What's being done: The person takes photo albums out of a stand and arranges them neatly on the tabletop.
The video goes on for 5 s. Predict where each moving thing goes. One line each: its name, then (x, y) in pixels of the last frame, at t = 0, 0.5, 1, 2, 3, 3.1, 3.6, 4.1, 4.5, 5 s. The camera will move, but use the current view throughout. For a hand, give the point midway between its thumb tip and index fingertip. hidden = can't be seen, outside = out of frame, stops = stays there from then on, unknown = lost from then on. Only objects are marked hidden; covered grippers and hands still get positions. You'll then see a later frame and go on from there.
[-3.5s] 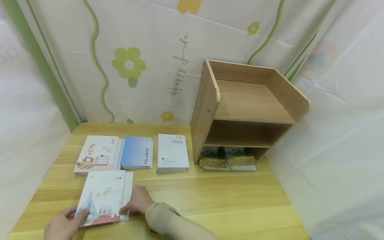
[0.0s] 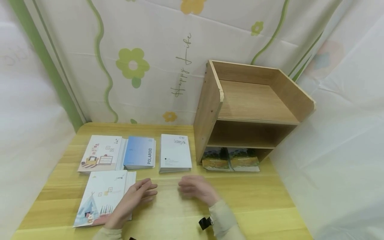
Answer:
left hand: (149, 182) (165, 174) (173, 171) (173, 175) (190, 174) (192, 173) (199, 169) (203, 168) stops
right hand: (181, 183) (196, 177) (208, 173) (216, 173) (225, 172) stops

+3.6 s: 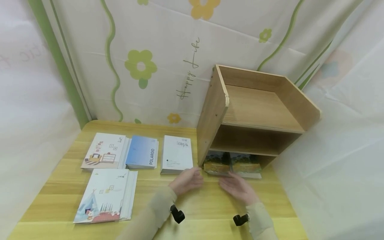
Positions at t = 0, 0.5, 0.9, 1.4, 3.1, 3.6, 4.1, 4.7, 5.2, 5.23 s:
left hand: (200, 173) (204, 172) (206, 171) (207, 171) (208, 172) (212, 178) (208, 172) (212, 175) (213, 177) (213, 178)

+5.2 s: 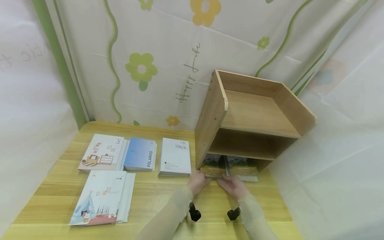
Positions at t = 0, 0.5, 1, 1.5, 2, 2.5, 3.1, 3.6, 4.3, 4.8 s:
left hand: (211, 181) (209, 184) (207, 176) (205, 174) (206, 176) (207, 176) (206, 175) (206, 176) (208, 181) (208, 183)

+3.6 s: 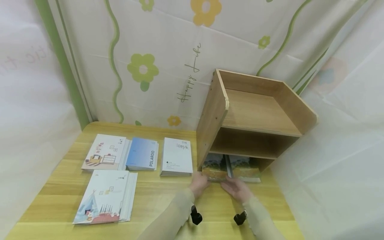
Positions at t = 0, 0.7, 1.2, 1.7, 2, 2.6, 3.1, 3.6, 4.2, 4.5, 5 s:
left hand: (208, 176) (210, 180) (210, 182) (211, 183) (211, 182) (211, 183) (210, 185) stops
right hand: (226, 180) (228, 181) (229, 182) (228, 182) (228, 183) (229, 185) (230, 186) (232, 186) stops

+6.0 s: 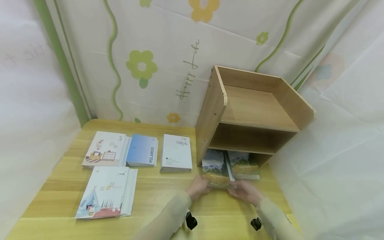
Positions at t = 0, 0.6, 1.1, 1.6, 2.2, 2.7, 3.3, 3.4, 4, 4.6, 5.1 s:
stack of landscape-painting photo albums: (217, 168) (217, 168) (218, 168) (218, 169) (219, 169) (219, 170) (219, 170) (219, 170) (219, 173) (219, 178) (219, 180)
left hand: (210, 184) (212, 183) (213, 184) (213, 185) (213, 186) (213, 186) (212, 183) (212, 183) (212, 187) (211, 195) (210, 198)
right hand: (233, 184) (231, 185) (231, 186) (232, 187) (234, 188) (234, 188) (235, 187) (236, 188) (234, 190) (233, 195) (234, 198)

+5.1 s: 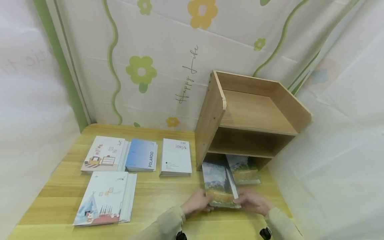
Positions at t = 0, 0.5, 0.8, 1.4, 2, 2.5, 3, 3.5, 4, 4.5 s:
stack of landscape-painting photo albums: (219, 184) (219, 185) (219, 187) (218, 187) (216, 186) (213, 186) (211, 186) (208, 184) (207, 184) (204, 185)
left hand: (210, 203) (212, 206) (212, 208) (211, 210) (208, 209) (204, 209) (200, 207) (198, 205) (196, 203) (192, 204)
right hand: (234, 203) (235, 206) (236, 208) (234, 209) (232, 207) (229, 207) (227, 207) (223, 205) (221, 204) (217, 206)

